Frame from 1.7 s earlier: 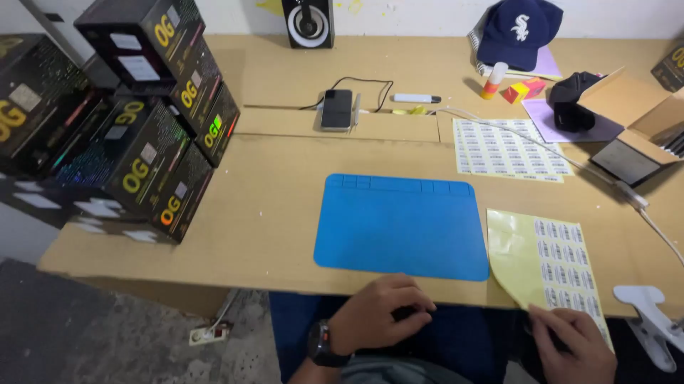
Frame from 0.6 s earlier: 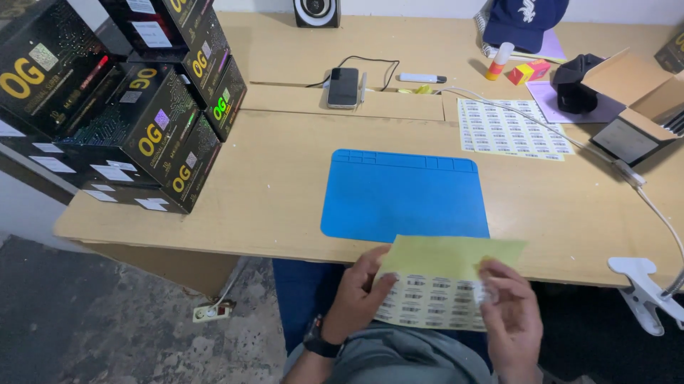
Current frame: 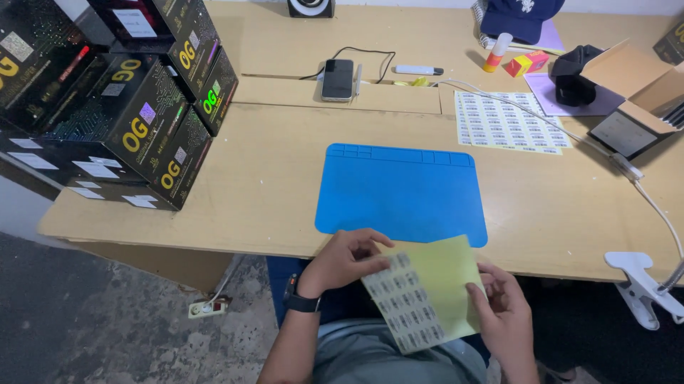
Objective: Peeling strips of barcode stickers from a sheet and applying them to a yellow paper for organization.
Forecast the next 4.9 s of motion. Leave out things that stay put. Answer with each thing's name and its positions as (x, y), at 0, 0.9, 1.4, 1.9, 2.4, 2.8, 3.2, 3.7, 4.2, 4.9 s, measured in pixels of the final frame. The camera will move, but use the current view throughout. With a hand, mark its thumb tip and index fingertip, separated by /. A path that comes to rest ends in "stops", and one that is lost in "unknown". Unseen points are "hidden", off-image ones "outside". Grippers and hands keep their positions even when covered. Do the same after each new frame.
yellow barcode sticker sheet: (425, 293) (414, 278) (406, 281) (412, 276) (413, 279) (413, 280) (377, 260) (380, 259) (412, 282) (424, 306)
left hand: (389, 262)/(393, 249) (381, 248)/(382, 243) (377, 240)/(381, 231) (376, 236)/(381, 230) (377, 236)/(382, 230) (376, 236)/(381, 230) (326, 240)/(329, 233) (316, 246)/(319, 239) (372, 252)/(370, 260) (402, 285)/(409, 274)
right hand: (472, 287)/(478, 265) (400, 291)/(410, 253) (398, 260)/(400, 243) (381, 271)/(381, 259) (410, 271)/(418, 265) (503, 311)/(508, 306) (450, 295)/(457, 298) (429, 296)/(423, 273) (468, 291)/(480, 264) (466, 293)/(465, 271)

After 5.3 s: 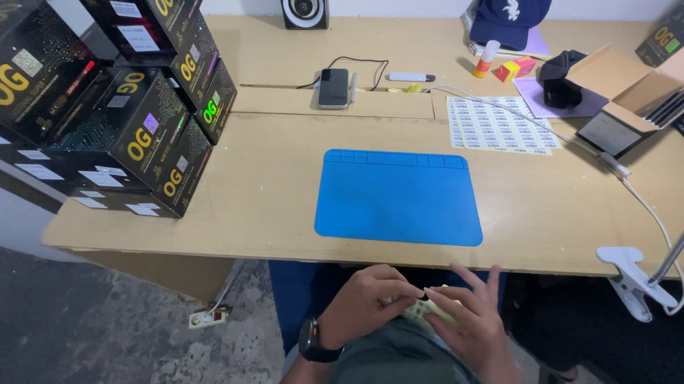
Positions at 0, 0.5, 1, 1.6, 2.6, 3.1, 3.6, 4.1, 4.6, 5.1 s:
yellow barcode sticker sheet: (423, 310) (425, 319) (425, 329) (425, 328) (429, 335) (432, 329) (434, 328) (434, 329) (435, 333) (439, 331)
left hand: (416, 298)/(423, 294) (416, 296)/(422, 288) (417, 299)/(421, 289) (419, 304)/(415, 299) (429, 302)/(408, 306) (424, 294)/(411, 299) (423, 292)/(420, 295) (420, 287)/(404, 294) (421, 291)/(397, 309) (427, 302)/(417, 306)
right hand: (427, 313)/(425, 293) (434, 308)/(441, 320) (430, 312)/(433, 318) (429, 315)/(437, 325) (433, 323)/(436, 327) (436, 321)/(447, 329) (441, 320)/(457, 331) (437, 322)/(446, 329) (440, 325)/(432, 324) (445, 325)/(433, 321)

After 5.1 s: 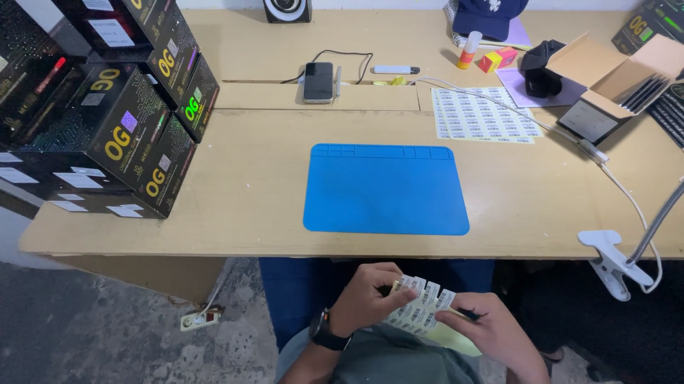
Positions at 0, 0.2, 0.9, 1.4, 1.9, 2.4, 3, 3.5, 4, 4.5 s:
yellow barcode sticker sheet: (430, 320) (430, 320) (437, 304) (440, 303) (442, 317) (447, 303) (490, 313) (513, 306) (516, 293) (517, 290)
strip of white barcode stickers: (429, 289) (428, 288) (431, 277) (434, 274) (434, 279) (434, 280) (456, 286) (485, 264) (496, 251) (499, 251)
left hand: (417, 293)/(407, 297) (419, 292)/(414, 294) (417, 284)/(395, 305) (419, 288)/(418, 299) (414, 283)/(401, 305) (421, 290)/(423, 297) (444, 294)/(431, 316) (483, 283)/(485, 303) (493, 268)/(503, 273) (492, 267)/(484, 289)
right hand: (435, 314)/(424, 311) (435, 311)/(435, 320) (445, 299)/(455, 312) (449, 298)/(475, 315) (451, 305)/(452, 314) (465, 304)/(467, 305) (522, 291)/(517, 299) (546, 278)/(536, 277) (550, 274)/(547, 265) (503, 274)/(500, 256)

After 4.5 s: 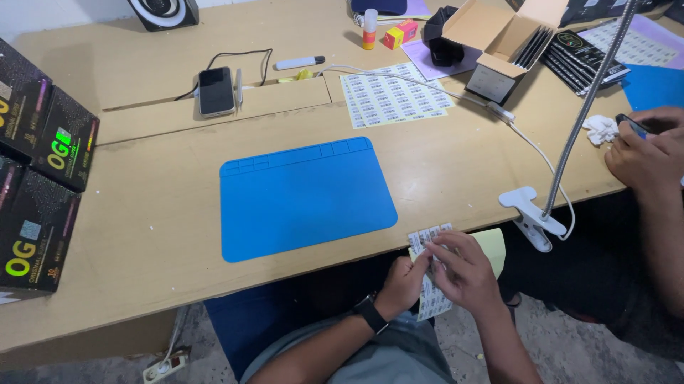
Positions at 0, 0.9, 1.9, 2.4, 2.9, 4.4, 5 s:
yellow barcode sticker sheet: (454, 269) (445, 281) (444, 307) (437, 314) (421, 312) stops
left hand: (428, 251)/(425, 275) (422, 264)/(430, 265) (418, 280)/(423, 295) (399, 288)/(414, 291) (398, 292)/(411, 294) (403, 295)/(406, 288) (401, 286)/(400, 286)
right hand: (435, 259)/(427, 244) (420, 261)/(407, 236) (412, 261)/(403, 235) (446, 249)/(440, 228) (425, 314)/(424, 297) (419, 297)/(435, 304) (416, 295)/(424, 296)

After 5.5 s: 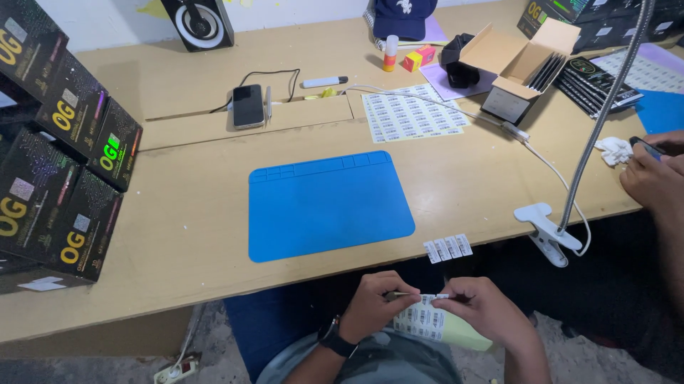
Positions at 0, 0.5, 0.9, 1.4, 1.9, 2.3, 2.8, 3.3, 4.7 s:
yellow barcode sticker sheet: (439, 322) (438, 318) (440, 329) (428, 323) (429, 319) (430, 311) (429, 325) (431, 316) (428, 295)
strip of white barcode stickers: (430, 298) (428, 296) (425, 293) (420, 282) (425, 282) (424, 282) (427, 287) (425, 281) (406, 269)
left hand: (420, 298)/(420, 293) (418, 294)/(414, 294) (415, 298)/(416, 286) (404, 277)/(376, 300) (410, 285)/(382, 301) (411, 290)/(404, 289) (412, 288)/(410, 290) (410, 285)/(402, 299) (403, 284)/(386, 306)
right hand: (433, 304)/(451, 313) (434, 305)/(464, 308) (438, 303)/(454, 314) (430, 300)/(445, 317) (436, 301)/(467, 303) (436, 303)/(461, 308) (434, 307)/(443, 311) (435, 302)/(466, 307) (451, 258)/(448, 248)

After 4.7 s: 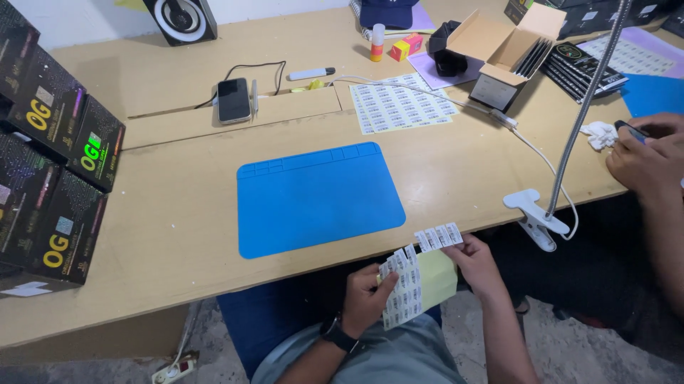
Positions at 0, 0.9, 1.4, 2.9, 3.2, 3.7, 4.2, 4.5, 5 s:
yellow barcode sticker sheet: (420, 285) (421, 279) (421, 282) (426, 289) (413, 282) (418, 275) (427, 273) (438, 279) (427, 325)
strip of white barcode stickers: (398, 259) (394, 249) stops
left hand: (395, 274)/(379, 298) (393, 261)/(380, 287) (394, 261)/(381, 286) (385, 276)/(393, 271) (379, 278)/(390, 264) (378, 273)/(387, 266) (375, 275)/(381, 270) (387, 277)/(388, 259) (393, 296)/(408, 282)
right hand: (442, 247)/(440, 237) (477, 238)/(477, 250) (396, 273)/(390, 258) (387, 277)/(383, 245) (415, 257)/(420, 233) (450, 240)/(454, 223) (382, 271)/(390, 245) (365, 287)/(374, 251) (413, 309)/(404, 269)

